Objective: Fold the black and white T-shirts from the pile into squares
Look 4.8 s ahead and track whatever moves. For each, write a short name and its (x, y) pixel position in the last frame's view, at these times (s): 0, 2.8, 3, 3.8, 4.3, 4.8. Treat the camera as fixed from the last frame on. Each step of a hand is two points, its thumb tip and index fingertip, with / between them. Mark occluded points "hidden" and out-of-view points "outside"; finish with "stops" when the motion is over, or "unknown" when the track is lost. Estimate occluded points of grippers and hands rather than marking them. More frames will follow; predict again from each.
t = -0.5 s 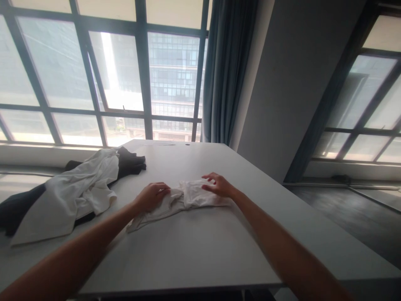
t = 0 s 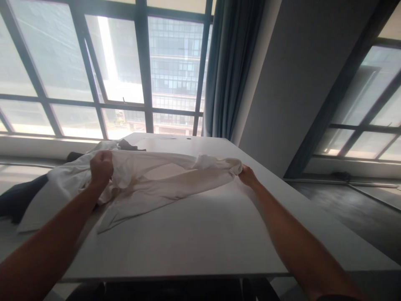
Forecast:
white T-shirt: (169, 180) (184, 181) (180, 181) (188, 181) (186, 177) (196, 184)
right hand: (235, 168)/(233, 171) (212, 183)/(210, 175) (214, 176)/(221, 178) (216, 180)/(213, 175) (205, 179)/(208, 182) (218, 186)/(214, 176)

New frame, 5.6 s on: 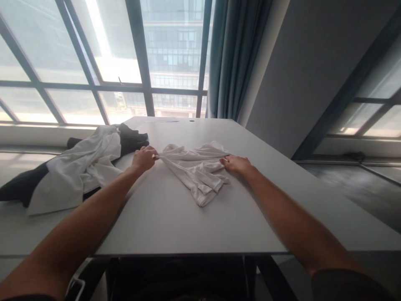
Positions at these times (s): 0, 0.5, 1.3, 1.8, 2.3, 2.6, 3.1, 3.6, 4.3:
white T-shirt: (195, 168) (199, 168) (196, 154) (197, 158) (195, 162) (196, 163) (196, 162) (193, 163) (192, 164)
left hand: (157, 157)/(158, 157) (193, 179)/(193, 172) (171, 173)/(168, 159) (157, 158)/(152, 163) unknown
right hand: (219, 159)/(223, 159) (217, 162)/(214, 157) (234, 161)/(235, 156) (241, 157)/(248, 159) (253, 166)/(247, 158) (263, 171)/(251, 159) (256, 151)/(253, 154) (245, 144)/(244, 147) (241, 159)/(240, 155)

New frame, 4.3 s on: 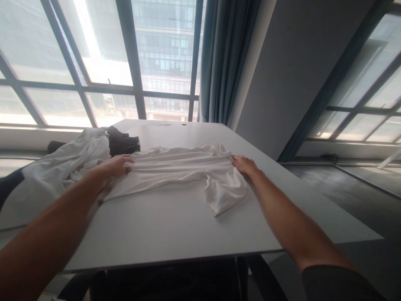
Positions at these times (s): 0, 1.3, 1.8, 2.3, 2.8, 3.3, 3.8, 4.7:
white T-shirt: (185, 168) (189, 168) (188, 175) (184, 177) (183, 177) (184, 175) (184, 170) (187, 155)
right hand: (232, 162)/(231, 158) (232, 179)/(231, 163) (235, 173)/(240, 169) (209, 157)/(210, 157) (211, 145)/(214, 142) (211, 149)/(217, 143) (208, 152)/(214, 148) (217, 153)/(218, 151)

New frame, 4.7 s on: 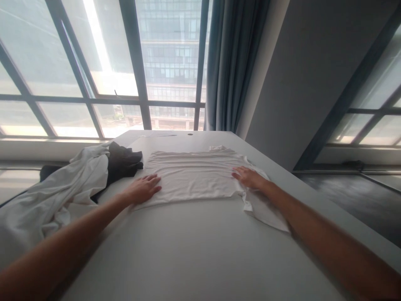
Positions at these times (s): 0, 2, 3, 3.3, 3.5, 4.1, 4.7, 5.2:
white T-shirt: (195, 176) (197, 183) (197, 187) (196, 188) (194, 187) (192, 187) (195, 188) (198, 190)
right hand: (231, 174)/(231, 169) (271, 195)/(264, 183) (259, 189)/(251, 180) (254, 180)/(254, 180) (250, 174)/(252, 163) (238, 187)/(233, 172) (265, 192)/(269, 186) (283, 204)/(274, 195)

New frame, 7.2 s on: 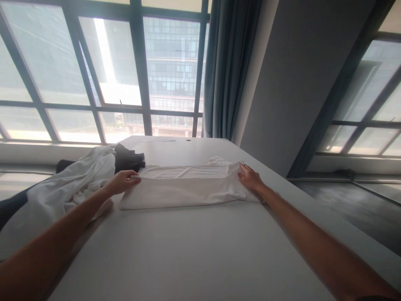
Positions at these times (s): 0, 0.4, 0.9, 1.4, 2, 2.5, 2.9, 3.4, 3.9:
white T-shirt: (191, 186) (194, 186) (197, 187) (197, 188) (194, 191) (194, 197) (189, 198) (193, 189) (197, 196)
left hand: (143, 181)/(139, 181) (138, 194)/(130, 187) (130, 204)/(134, 190) (142, 189)/(137, 182) (152, 200)/(153, 187) unknown
right hand: (240, 172)/(239, 164) (257, 190)/(263, 190) (271, 192)/(271, 190) (260, 182)/(255, 175) (240, 188)/(241, 180) (234, 170)/(238, 174) (227, 168)/(224, 162) (235, 158)/(237, 156) (252, 189)/(248, 176)

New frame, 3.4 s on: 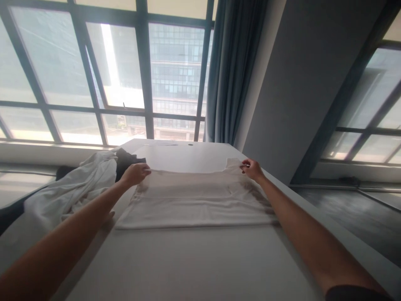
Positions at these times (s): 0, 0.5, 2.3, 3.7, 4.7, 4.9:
white T-shirt: (195, 199) (200, 208) (201, 208) (199, 200) (201, 203) (201, 205)
left hand: (150, 171)/(150, 171) (142, 196)/(140, 196) (139, 194)/(129, 202) (134, 205)/(130, 197) (127, 213)/(127, 203) (120, 218)/(122, 208)
right hand: (240, 166)/(241, 164) (259, 202)/(253, 186) (262, 204)/(266, 208) (266, 207)/(272, 207) (279, 209)/(275, 205) (283, 211)/(282, 207)

